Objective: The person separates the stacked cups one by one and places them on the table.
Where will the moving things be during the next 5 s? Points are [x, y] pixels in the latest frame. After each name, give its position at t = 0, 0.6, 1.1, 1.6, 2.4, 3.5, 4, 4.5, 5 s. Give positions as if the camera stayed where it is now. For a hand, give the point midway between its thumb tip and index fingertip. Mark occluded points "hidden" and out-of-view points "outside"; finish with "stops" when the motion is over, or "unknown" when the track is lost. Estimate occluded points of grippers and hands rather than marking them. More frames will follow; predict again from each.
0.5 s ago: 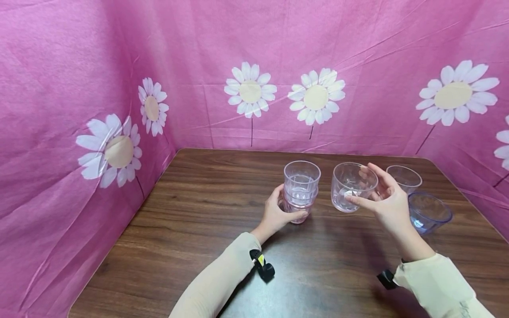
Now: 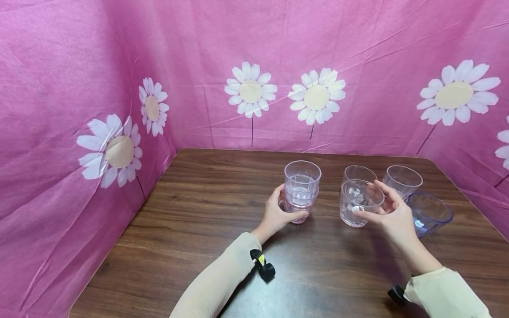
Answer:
clear round plastic cup: [360, 203] [367, 212] [368, 212] stops
right hand: [373, 199] [379, 205] [382, 208] [384, 207] [379, 186] [322, 172] [314, 174] [313, 175] [315, 171]

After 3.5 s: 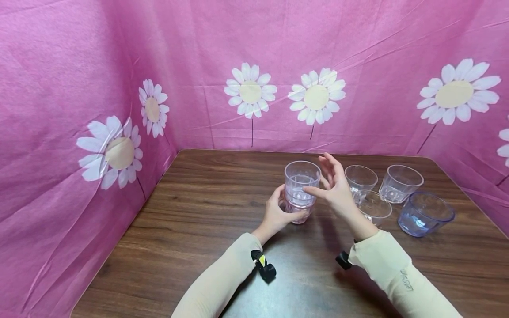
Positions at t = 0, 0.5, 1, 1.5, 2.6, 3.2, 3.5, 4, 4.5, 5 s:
large clear faceted cup: [302, 183] [302, 183] [303, 183] [304, 178] [318, 169] [327, 181] [333, 193] [348, 208] [358, 223] [378, 239]
right hand: [322, 172] [314, 174] [313, 175] [315, 171] [331, 163] [339, 177] [346, 188] [362, 204] [373, 220] [396, 236]

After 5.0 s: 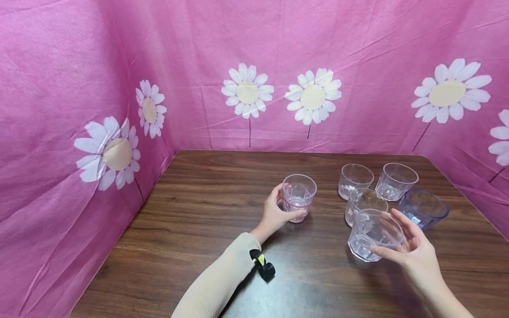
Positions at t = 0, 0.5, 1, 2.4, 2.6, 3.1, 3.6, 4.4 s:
large clear faceted cup: [375, 235] [403, 243] [429, 247] [443, 247] stops
right hand: [392, 232] [424, 240] [448, 245] unknown

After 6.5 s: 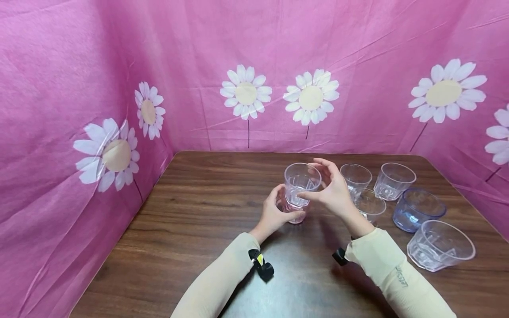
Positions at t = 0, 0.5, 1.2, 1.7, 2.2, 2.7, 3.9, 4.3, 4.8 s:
clear faceted cup: [301, 185] [306, 182] [323, 194] [335, 210] [345, 225] [357, 235] [377, 241] stops
right hand: [313, 178] [318, 177] [336, 191] [350, 209] [360, 223] [372, 235] [392, 242] [392, 242] [400, 238]

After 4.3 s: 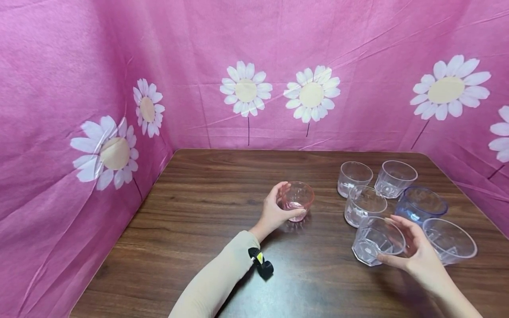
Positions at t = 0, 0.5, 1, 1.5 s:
pink translucent cup: [297, 201] [299, 199] [305, 188] [307, 183]
left hand: [301, 198] [305, 196] [311, 185] [313, 179]
right hand: [393, 241] [401, 237] [405, 237] [399, 237]

